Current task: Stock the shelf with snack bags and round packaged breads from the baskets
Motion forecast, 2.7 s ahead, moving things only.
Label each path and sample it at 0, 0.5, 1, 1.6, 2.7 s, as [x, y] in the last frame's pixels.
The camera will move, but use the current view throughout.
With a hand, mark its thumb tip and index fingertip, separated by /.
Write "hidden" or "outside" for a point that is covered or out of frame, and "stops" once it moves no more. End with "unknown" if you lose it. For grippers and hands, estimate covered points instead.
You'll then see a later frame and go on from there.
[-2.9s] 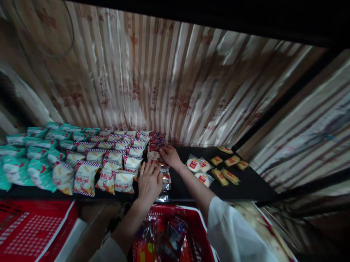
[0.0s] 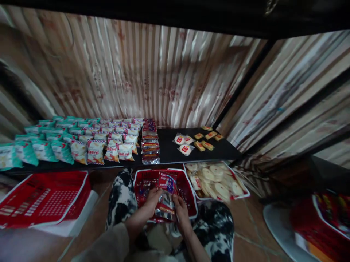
red and silver foil snack packet: [166, 196] [166, 207] [167, 200] [163, 141] [148, 120]

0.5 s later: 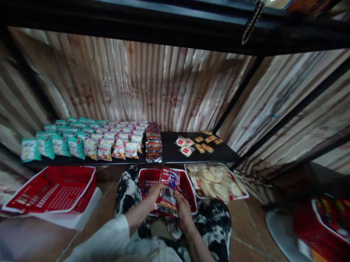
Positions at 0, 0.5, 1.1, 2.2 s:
red and silver foil snack packet: [168, 192] [170, 186] [167, 136] [153, 122]

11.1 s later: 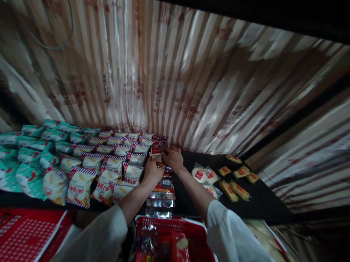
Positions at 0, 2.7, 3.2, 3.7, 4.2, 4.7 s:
red and silver foil snack packet: [147, 242] hidden outside outside outside outside

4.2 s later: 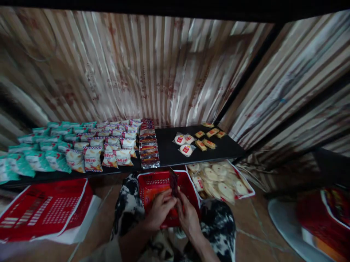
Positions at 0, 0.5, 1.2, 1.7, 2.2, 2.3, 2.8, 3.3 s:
red and silver foil snack packet: [174, 186] [173, 183] [154, 138] [145, 130] stops
left hand: [176, 198]/[175, 192] [170, 189]/[169, 191] [152, 146]/[147, 138] [147, 140]/[147, 136] [145, 143]/[147, 139] [145, 143]/[147, 139] [146, 143]/[148, 139] [146, 147]/[148, 142]

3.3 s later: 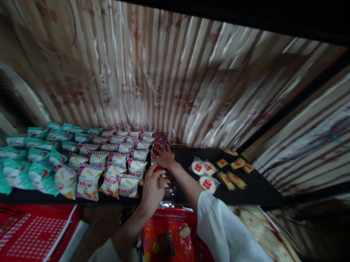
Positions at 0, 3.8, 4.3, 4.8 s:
left hand: [159, 179]/[163, 171] [162, 178]/[158, 165] [161, 178]/[156, 164] [161, 183]/[158, 169]
right hand: [152, 154]/[155, 149] [166, 174]/[164, 172] [172, 168]/[167, 166] [177, 169]/[173, 165]

